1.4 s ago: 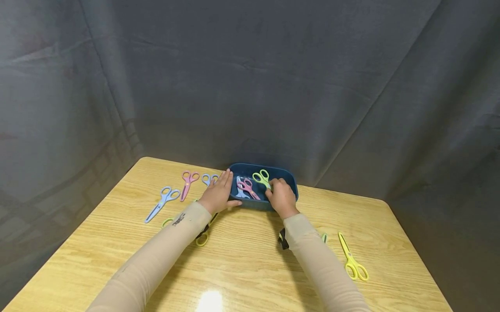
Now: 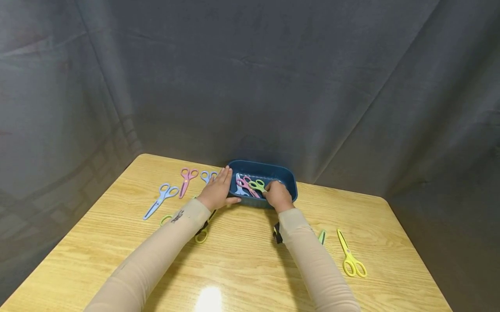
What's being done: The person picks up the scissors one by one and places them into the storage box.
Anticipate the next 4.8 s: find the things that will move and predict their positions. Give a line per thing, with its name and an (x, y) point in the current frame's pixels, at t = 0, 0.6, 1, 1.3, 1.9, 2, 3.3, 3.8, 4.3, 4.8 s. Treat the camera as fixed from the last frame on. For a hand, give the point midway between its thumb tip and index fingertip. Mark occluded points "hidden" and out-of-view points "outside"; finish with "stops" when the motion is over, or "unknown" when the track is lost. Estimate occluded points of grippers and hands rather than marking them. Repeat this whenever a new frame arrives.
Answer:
right hand: (266, 194) (269, 195) (269, 194) (268, 191) (271, 188) (271, 188) (293, 200) (304, 211) (323, 230) (323, 241)

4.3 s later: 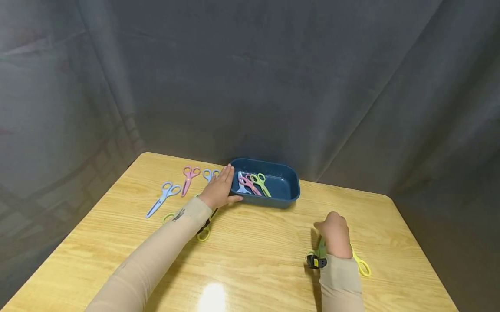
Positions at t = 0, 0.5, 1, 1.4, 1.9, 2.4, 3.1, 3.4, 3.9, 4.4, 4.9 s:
light green scissors: (320, 248) (320, 248) (319, 249) (319, 248) (322, 244) (324, 242) (321, 236) (321, 232) (321, 224) (320, 220) (317, 215)
right hand: (325, 229) (325, 240) (327, 244) (328, 239) (329, 231) (330, 229) (328, 223) (328, 219) (330, 210) (331, 204) (332, 202)

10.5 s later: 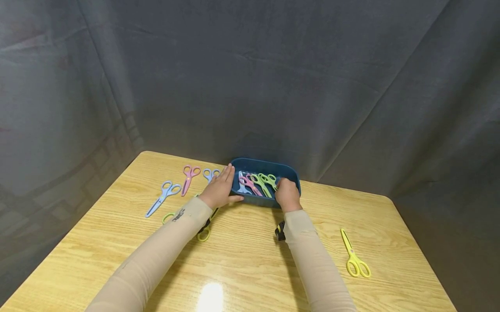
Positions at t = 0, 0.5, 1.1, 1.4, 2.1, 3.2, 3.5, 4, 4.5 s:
right hand: (283, 193) (283, 193) (282, 192) (279, 189) (280, 188) (307, 197) (319, 202) (333, 208) (343, 218)

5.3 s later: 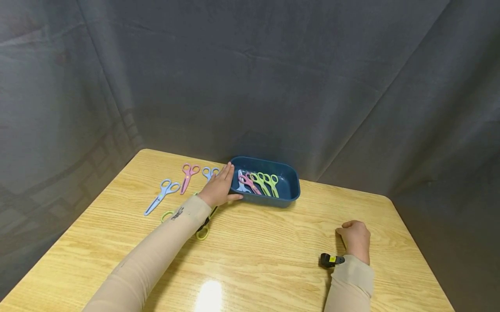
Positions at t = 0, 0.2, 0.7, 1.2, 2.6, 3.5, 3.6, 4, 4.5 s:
yellow scissors: hidden hidden hidden hidden (348, 240) (346, 234) (345, 232) (340, 226) (336, 219)
right hand: (346, 232) (346, 234) (351, 235) (350, 238) (352, 221) (359, 211) (360, 211) (357, 208) (357, 207)

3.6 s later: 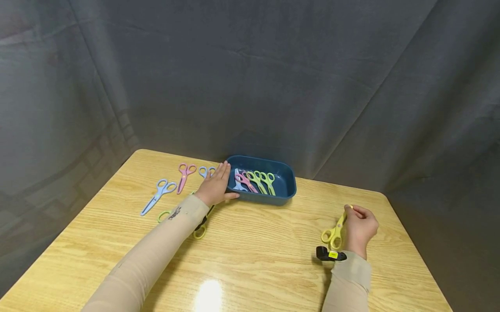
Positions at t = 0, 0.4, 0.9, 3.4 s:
yellow scissors: (338, 227) (332, 221) (328, 214) hidden

